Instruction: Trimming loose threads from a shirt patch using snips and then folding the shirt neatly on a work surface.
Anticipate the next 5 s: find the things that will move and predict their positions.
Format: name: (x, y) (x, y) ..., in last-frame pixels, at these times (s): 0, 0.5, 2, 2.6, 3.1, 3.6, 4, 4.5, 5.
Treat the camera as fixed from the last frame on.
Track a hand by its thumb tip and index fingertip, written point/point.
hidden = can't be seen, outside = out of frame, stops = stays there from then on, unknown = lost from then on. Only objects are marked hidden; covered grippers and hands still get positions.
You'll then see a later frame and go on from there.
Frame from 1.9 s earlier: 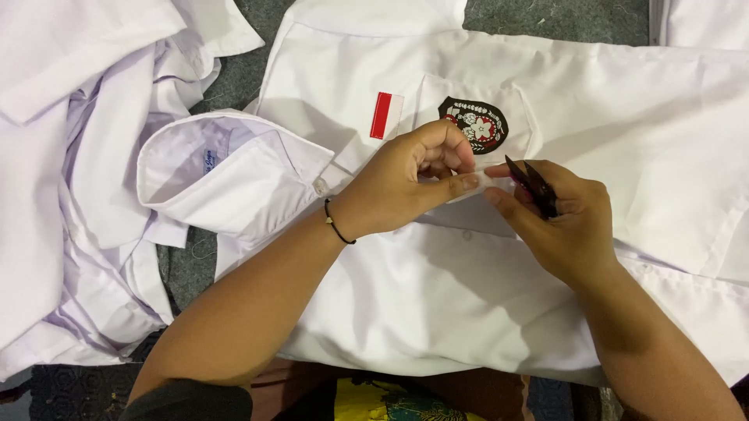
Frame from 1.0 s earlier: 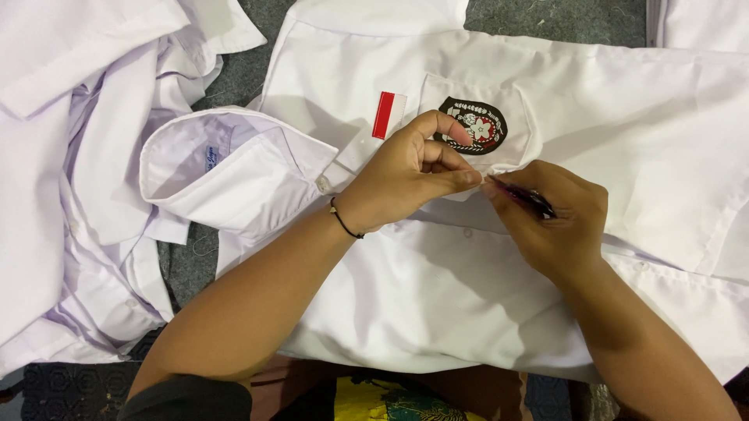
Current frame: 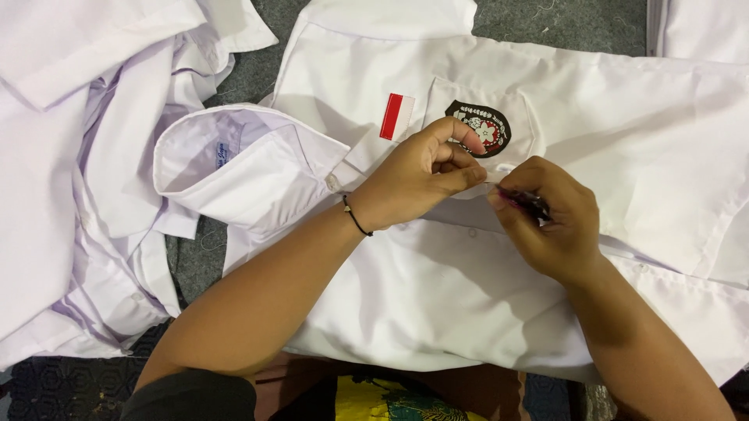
black and pink thread snips: (527, 202) (533, 192) (545, 176) (521, 177) (519, 178) (522, 178) (532, 176) (517, 177) (514, 178)
left hand: (481, 174)/(482, 150) (480, 172)/(484, 156) (485, 171)/(485, 167) (485, 177)/(488, 174) (484, 178)/(488, 172) (485, 177)/(487, 172) (484, 176)/(490, 173) (482, 181)/(481, 181) (483, 183)/(485, 180)
right hand: (496, 186)/(500, 191) (490, 183)/(500, 171) (538, 173)/(520, 163) (518, 181)/(505, 159) (515, 182)/(507, 165) (515, 180)/(507, 167) (528, 177)/(516, 163) (513, 180)/(509, 160) (510, 179)/(505, 167)

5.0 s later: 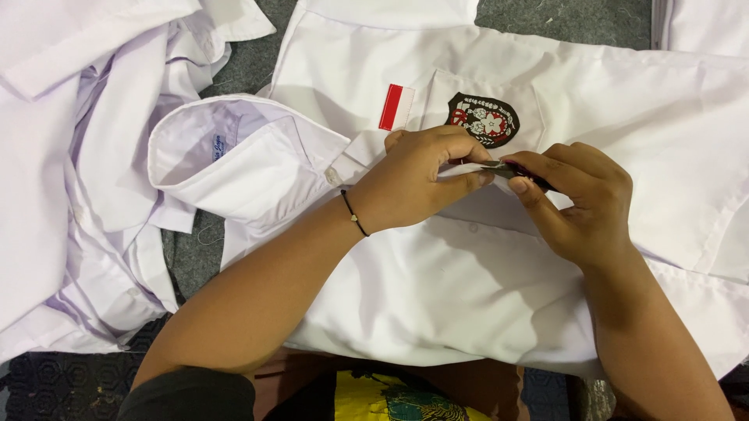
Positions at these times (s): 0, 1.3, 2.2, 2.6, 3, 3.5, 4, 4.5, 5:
black and pink thread snips: (518, 172) (525, 171) (543, 171) (540, 170) (540, 171) (559, 152) (551, 142) (551, 138) (550, 156)
left hand: (487, 177)/(488, 175) (486, 173)/(487, 168) (488, 165)/(491, 162) (487, 168)/(492, 161) (487, 168)/(492, 161) (492, 169)/(497, 162) (499, 157)/(501, 149) (396, 4)/(407, 46) outside
right hand: (514, 174)/(509, 161) (523, 172)/(516, 163) (535, 175)/(525, 154) (536, 172)/(526, 157) (534, 169)/(525, 157) (559, 151)/(535, 139) (553, 137)/(528, 132) (560, 135)/(526, 140) (528, 158)/(534, 156)

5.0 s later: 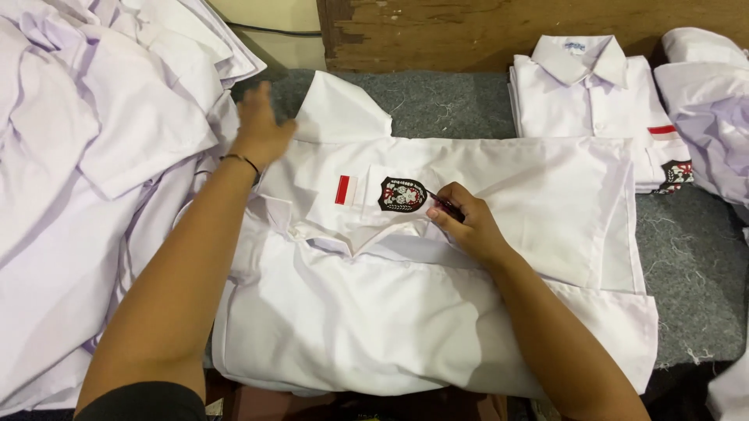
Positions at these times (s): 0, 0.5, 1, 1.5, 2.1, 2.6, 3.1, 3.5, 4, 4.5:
black and pink thread snips: (446, 206) (484, 240) (538, 262) (570, 269) (590, 277) (618, 289) (614, 289) (615, 292) (615, 291) (639, 291)
white shirt with pocket patch: (427, 251) (418, 255) (417, 255) (415, 256) (413, 258) (417, 260) (420, 260) (421, 261) (418, 265) (416, 269)
left hand: (292, 122)/(267, 85) (320, 256)/(324, 233) (289, 254)/(294, 231) (279, 260)/(288, 232) (307, 264)/(314, 241) (325, 262)/(326, 252) (338, 258)/(342, 254) (333, 255)/(336, 257) (310, 253)/(314, 260) (332, 260)/(335, 263)
right hand: (431, 208)/(438, 207) (463, 261)/(483, 251) (526, 279)/(533, 266) (587, 284)/(584, 267) (582, 284)/(592, 298) (606, 293)/(601, 292) (605, 295)/(601, 295) (605, 294)/(600, 294) (605, 294)/(601, 298) (592, 280)/(621, 295)

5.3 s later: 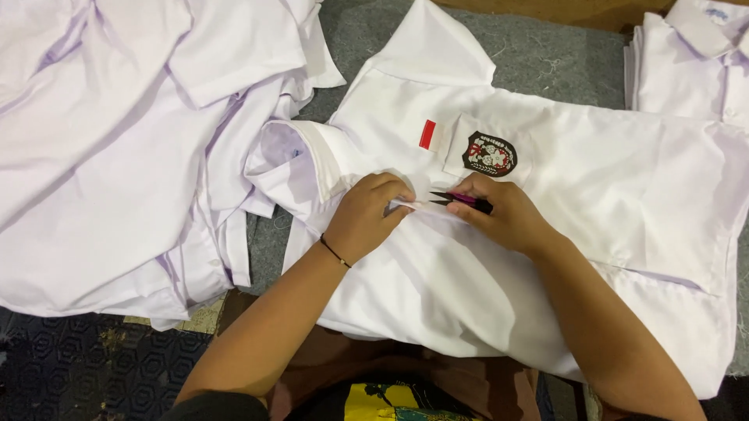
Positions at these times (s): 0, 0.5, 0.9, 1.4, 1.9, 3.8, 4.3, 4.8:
black and pink thread snips: (462, 200) (450, 204) (451, 205) (455, 204) (467, 188) (468, 173) (463, 167) (472, 178)
left hand: (408, 205)/(412, 198) (407, 203)/(408, 202) (407, 205)/(408, 202) (407, 206)/(408, 203) (420, 200)/(424, 196) (414, 396)/(424, 391) unknown
right hand: (453, 208)/(456, 195) (442, 203)/(448, 199) (443, 202)/(447, 200) (444, 200)/(450, 198) (466, 187)/(462, 188) (476, 178)/(470, 181) (476, 173)/(468, 179) (479, 174)/(475, 184)

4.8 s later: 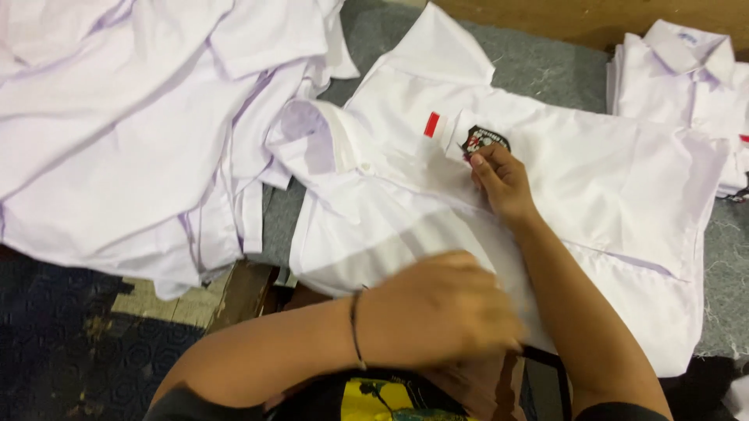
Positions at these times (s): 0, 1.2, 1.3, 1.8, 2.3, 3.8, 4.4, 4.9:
black and pink thread snips: (472, 160) (547, 89) stops
left hand: (512, 342)/(496, 338) (383, 176)/(394, 167) (381, 181)/(389, 174) (390, 185)/(393, 192) (430, 153)/(434, 150) (421, 179)/(416, 179) (422, 184)/(419, 178) (423, 186)/(422, 180)
right hand: (478, 155)/(474, 164) (494, 125)/(492, 116) (454, 167)/(449, 157) (443, 181)/(440, 182) (439, 187)/(437, 185) (422, 191)/(429, 190) stops

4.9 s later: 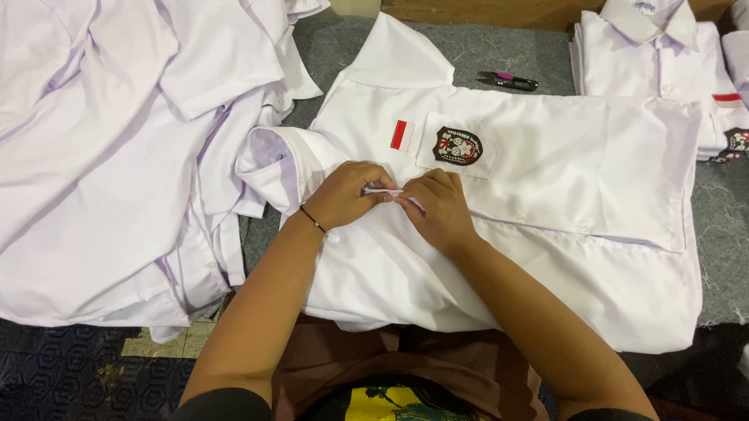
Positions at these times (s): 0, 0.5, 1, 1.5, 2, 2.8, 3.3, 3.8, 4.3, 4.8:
left hand: (393, 199)/(392, 192) (393, 196)/(390, 194) (394, 195)/(393, 192) (393, 199)/(394, 197) (364, 198)/(367, 195) (333, 170)/(331, 178) (394, 209)/(392, 189) (393, 209)/(389, 180) (395, 207)/(397, 187) (424, 199)/(419, 198)
right hand: (398, 197)/(404, 196) (402, 194)/(406, 195) (405, 192)/(407, 196) (409, 194)/(408, 199) (464, 213)/(458, 202) (518, 228)/(519, 226) (418, 198)/(412, 193) (412, 190)/(410, 189) (444, 208)/(444, 222) (483, 223)/(480, 215)

